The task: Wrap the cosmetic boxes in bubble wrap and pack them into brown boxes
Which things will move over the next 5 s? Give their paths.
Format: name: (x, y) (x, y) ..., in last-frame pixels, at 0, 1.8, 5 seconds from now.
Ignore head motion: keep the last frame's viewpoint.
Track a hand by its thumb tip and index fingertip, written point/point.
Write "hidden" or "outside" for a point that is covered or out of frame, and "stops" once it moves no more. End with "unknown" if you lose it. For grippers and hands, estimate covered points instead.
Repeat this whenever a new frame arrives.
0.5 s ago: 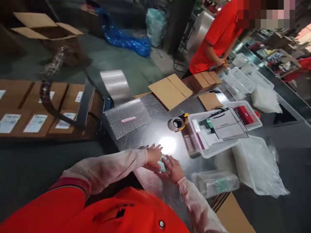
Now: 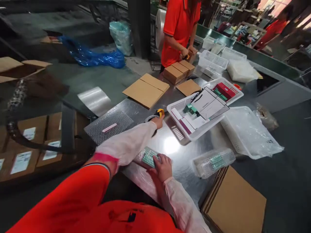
yellow tape dispenser: (156, 117) (146, 148) (158, 117)
bubble-wrapped bundle of cosmetic boxes: (148, 158) (149, 138) (212, 140)
pink utility knife: (109, 127) (109, 127) (141, 145)
long bubble wrap sheet: (109, 127) (109, 127) (126, 136)
left hand: (161, 125)/(162, 117) (143, 168)/(146, 151) (137, 146)/(141, 147)
right hand: (150, 169)/(153, 157) (155, 150)/(155, 142) unknown

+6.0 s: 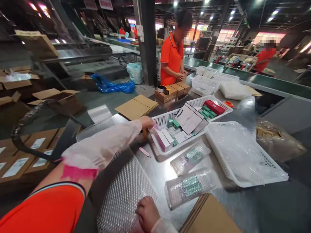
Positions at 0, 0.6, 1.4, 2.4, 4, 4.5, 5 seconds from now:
long bubble wrap sheet: (124, 181) (112, 171) (110, 165) (97, 156) hidden (105, 138) (114, 146)
pink cosmetic box: (156, 131) (121, 182) (116, 187) (112, 182) hidden (117, 184) (118, 182)
pair of small green cosmetic boxes: hidden hidden hidden hidden hidden (170, 126) (161, 120)
left hand: (150, 127)/(150, 128) (109, 201)/(116, 186) (118, 197)/(118, 181) (74, 194)/(74, 186) (179, 136)/(178, 133) (174, 122)/(170, 117) (159, 126)/(157, 119)
right hand: (138, 216)/(135, 216) (139, 212)/(132, 212) (136, 213)/(132, 212) (112, 186)/(116, 188) unknown

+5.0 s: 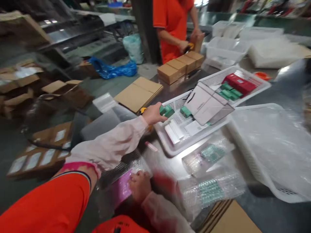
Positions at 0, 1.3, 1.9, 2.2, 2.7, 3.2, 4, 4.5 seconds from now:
long bubble wrap sheet: (114, 146) (94, 152) (91, 152) (91, 152) (93, 151) (87, 146) (87, 139) (87, 137)
pink cosmetic box: (123, 186) (118, 187) (115, 190) (115, 188) (115, 188) (112, 179) (107, 166) (105, 159)
pair of small green cosmetic boxes: (166, 111) (118, 181) (116, 188) (116, 187) (115, 189) (112, 170) hidden hidden
left hand: (164, 119)/(161, 110) (115, 198)/(114, 173) (116, 197)/(115, 176) (117, 206)/(112, 187) (117, 198)/(116, 180) (110, 188)/(106, 168) (99, 167)/(105, 157) (101, 164)/(106, 154)
right hand: (131, 181)/(132, 185) (123, 188)/(127, 173) (119, 195)/(115, 177) (121, 190)/(115, 180) (119, 186)/(116, 178) (115, 179)/(112, 170) (106, 161)/(105, 158) (99, 153)/(104, 149)

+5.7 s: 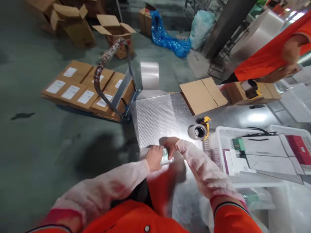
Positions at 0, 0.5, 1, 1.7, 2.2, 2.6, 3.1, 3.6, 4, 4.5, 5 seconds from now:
yellow tape dispenser: (200, 130) (200, 130) (200, 130) (200, 130) (200, 130) (200, 130) (200, 130) (200, 130) (200, 130) (204, 130) (178, 151)
pink utility knife: (196, 158) (196, 158) (173, 140) (176, 139) (123, 147) (155, 121) (158, 121) (153, 124) stops
long bubble wrap sheet: (156, 123) (159, 125) (160, 126) (158, 125) (157, 118) (156, 109) (155, 109) (153, 113) stops
pink cosmetic box: (163, 157) (162, 180) (166, 176) (166, 176) (166, 176) (166, 176) (166, 176) (160, 180) (174, 183) (182, 194) (180, 191)
pair of small green cosmetic boxes: (165, 155) (164, 179) (166, 176) (166, 176) (166, 176) (166, 176) (166, 176) (163, 178) (178, 185) (182, 194) (181, 193)
short piece of bubble wrap: hidden hidden hidden hidden (165, 166) (163, 168) (163, 169) (157, 180) (173, 182) (184, 196) (182, 191)
left hand: (163, 162)/(162, 151) (195, 154)/(198, 156) (172, 141)/(171, 140) (175, 142)/(176, 142) (120, 151)/(124, 149) (154, 126)/(158, 122) (155, 128)/(160, 120) (161, 175)/(160, 170) (171, 191)/(180, 181) (223, 144)/(220, 137) (196, 174)/(197, 156)

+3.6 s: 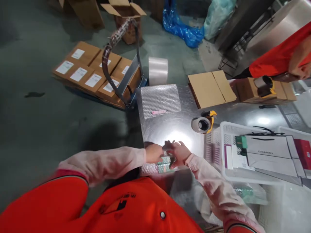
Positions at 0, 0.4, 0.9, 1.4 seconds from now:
yellow tape dispenser: (204, 124) (204, 124) (209, 124) (181, 142)
pink cosmetic box: (161, 166) (174, 170) (180, 181) (179, 178)
pair of small green cosmetic boxes: (164, 164) (177, 172) (180, 181) (179, 179)
short piece of bubble wrap: (158, 165) (173, 169) (182, 183) (180, 178)
left hand: (162, 160)/(161, 157) (170, 176)/(179, 169) (226, 138)/(225, 131) (197, 163)/(199, 147)
right hand: (171, 164)/(167, 152) (176, 186)/(181, 164) (174, 195)/(187, 177) (174, 190)/(185, 178)

